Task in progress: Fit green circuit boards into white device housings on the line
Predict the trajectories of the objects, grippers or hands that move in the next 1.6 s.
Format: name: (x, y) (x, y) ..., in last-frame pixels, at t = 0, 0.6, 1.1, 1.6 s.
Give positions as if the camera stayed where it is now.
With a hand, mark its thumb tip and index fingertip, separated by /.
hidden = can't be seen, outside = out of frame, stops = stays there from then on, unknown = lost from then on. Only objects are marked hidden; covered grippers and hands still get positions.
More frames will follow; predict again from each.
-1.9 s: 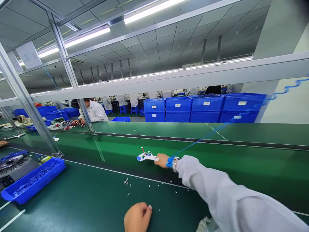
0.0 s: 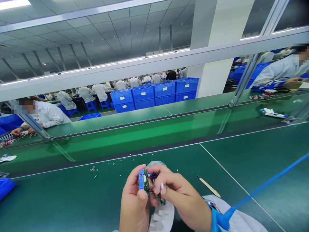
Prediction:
white device housing with green circuit board and blue trim: (157, 200) (158, 194) (157, 194) (164, 194)
left hand: (142, 191)/(143, 167) (154, 213)/(148, 177) (154, 212)/(154, 180) (171, 213)/(166, 186)
right hand: (157, 186)/(157, 198) (156, 189)/(166, 205) (159, 193)/(170, 209) (169, 199)/(184, 208)

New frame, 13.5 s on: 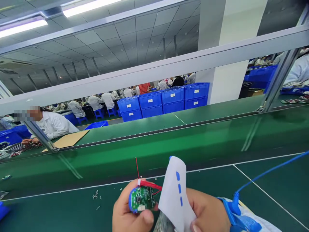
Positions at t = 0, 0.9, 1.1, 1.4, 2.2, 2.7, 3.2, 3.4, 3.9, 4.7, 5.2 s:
white device housing with green circuit board and blue trim: (169, 195) (180, 211) (177, 209) (174, 209) (169, 199) (180, 204) (187, 205) (189, 206) (188, 213) (183, 208) (181, 209)
left hand: (149, 218)/(145, 184) outside/(173, 215) (201, 231)/(172, 218) (157, 199)/(158, 194) (161, 192)/(165, 187) (179, 209)/(170, 186) (187, 215)/(179, 188) (192, 216)/(182, 188) outside/(172, 192) (185, 220)/(170, 193) (183, 215)/(169, 204)
right hand: outside (174, 213)/(179, 221) (177, 208)/(186, 222) (183, 195)/(185, 204) (174, 215)/(175, 223) (179, 197)/(188, 212) (181, 204)/(192, 223) (185, 203)/(197, 221) (194, 208)/(208, 229) (189, 203)/(202, 231) (189, 203)/outside

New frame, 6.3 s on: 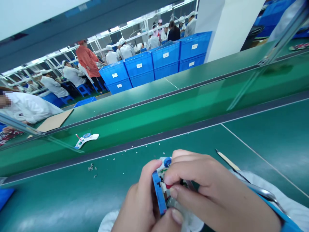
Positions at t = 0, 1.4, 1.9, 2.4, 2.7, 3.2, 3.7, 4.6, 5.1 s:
white device housing with green circuit board and blue trim: (167, 189) (166, 114) stops
white device housing with green circuit board and blue trim: (87, 139) (87, 139) (96, 135) hidden hidden hidden hidden (122, 211) (114, 204)
left hand: (182, 205)/(166, 163) (158, 218)/(159, 179) unknown
right hand: (172, 180)/(177, 196) (145, 122)/(147, 120) (115, 136)/(116, 133) (137, 165)/(135, 158) (164, 185)/(155, 212) (166, 186)/(163, 217) (162, 217)/(153, 202) (164, 206)/(153, 198) (161, 207)/(158, 200)

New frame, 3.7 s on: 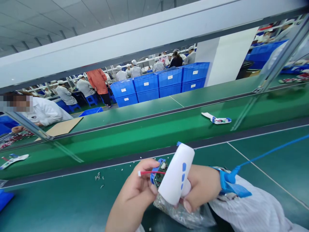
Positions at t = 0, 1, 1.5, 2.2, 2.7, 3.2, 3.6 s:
white device housing with green circuit board and blue trim: (174, 175) (174, 185) (169, 179) (162, 161) (189, 171) (174, 162) (180, 173)
left hand: (157, 179)/(159, 164) (153, 165)/(152, 161) (150, 157)/(144, 149) (145, 160)/(144, 147) (175, 174)/(168, 156) (158, 161)/(147, 148) (164, 165)/(155, 150)
right hand: (189, 214)/(174, 208) (184, 213)/(170, 207) (181, 214)/(175, 210) (171, 166)/(166, 183) (172, 168)/(176, 173) (188, 166)/(183, 165) (171, 171)/(170, 178)

